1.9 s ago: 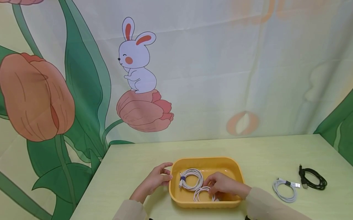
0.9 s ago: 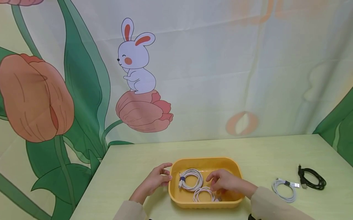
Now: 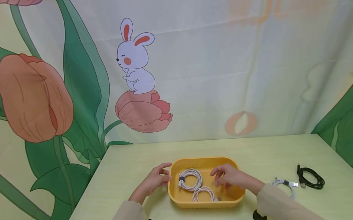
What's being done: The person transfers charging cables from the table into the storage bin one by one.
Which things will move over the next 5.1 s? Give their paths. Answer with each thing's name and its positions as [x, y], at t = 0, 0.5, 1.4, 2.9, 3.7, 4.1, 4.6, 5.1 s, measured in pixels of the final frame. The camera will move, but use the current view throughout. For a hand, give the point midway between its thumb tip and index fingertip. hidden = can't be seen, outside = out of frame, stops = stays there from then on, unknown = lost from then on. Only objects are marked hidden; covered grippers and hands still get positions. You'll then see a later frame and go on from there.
right hand: [205, 172] [208, 166] [214, 161] [228, 156] [234, 155] [238, 156] [242, 157] [246, 159]

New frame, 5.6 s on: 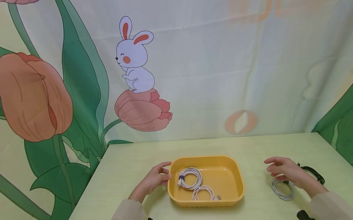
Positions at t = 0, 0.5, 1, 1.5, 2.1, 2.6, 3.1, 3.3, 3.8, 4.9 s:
right hand: [251, 159] [255, 161] [260, 163] [264, 164] [267, 167] [269, 170] [270, 172] [270, 172] [272, 173] [271, 168]

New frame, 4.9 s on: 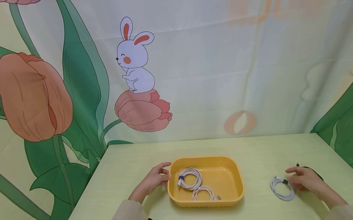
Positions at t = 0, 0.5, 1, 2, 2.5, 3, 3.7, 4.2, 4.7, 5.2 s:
coiled white cable with black strap: [283, 188] [283, 188] [283, 188] [283, 189] [282, 190] [282, 190] [280, 188] [280, 187] [277, 186] [275, 183]
right hand: [271, 168] [269, 165] [270, 165] [269, 170] [268, 172] [267, 174] [267, 173] [267, 172] [266, 172] [264, 170]

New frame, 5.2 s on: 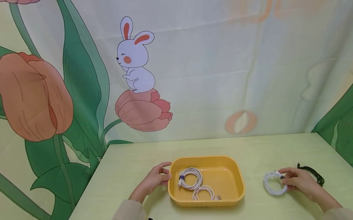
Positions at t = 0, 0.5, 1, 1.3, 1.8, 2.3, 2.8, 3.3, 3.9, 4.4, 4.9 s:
coiled white cable with black strap: [276, 183] [273, 180] [270, 177] [269, 175] [266, 174] [264, 171] [260, 168] [257, 167] [253, 165] [250, 163] [245, 163]
right hand: [264, 169] [263, 167] [260, 164] [258, 163] [256, 161] [254, 159] [251, 156] [248, 154] [244, 153] [242, 152] [237, 152]

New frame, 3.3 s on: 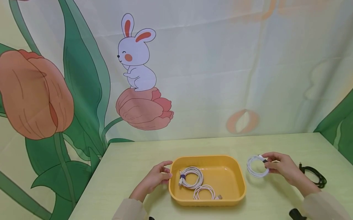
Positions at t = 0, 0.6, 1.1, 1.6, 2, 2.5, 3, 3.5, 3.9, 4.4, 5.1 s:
coiled white cable with black strap: [258, 166] [254, 164] [252, 163] [247, 163] [243, 164] [239, 165] [236, 166] [232, 167] [229, 167] [224, 168] [220, 169]
right hand: [249, 154] [245, 153] [243, 151] [239, 151] [236, 152] [233, 153] [229, 154] [225, 154] [223, 155] [218, 156] [214, 156]

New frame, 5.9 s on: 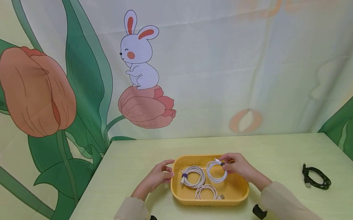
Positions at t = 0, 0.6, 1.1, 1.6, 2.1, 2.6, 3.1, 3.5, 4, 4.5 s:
coiled white cable with black strap: [217, 171] [215, 172] [215, 173] [215, 173] [214, 174] [215, 174] [214, 175] stops
right hand: [211, 157] [210, 159] [210, 160] [209, 160] [209, 160] [209, 161] [209, 162] [209, 163] stops

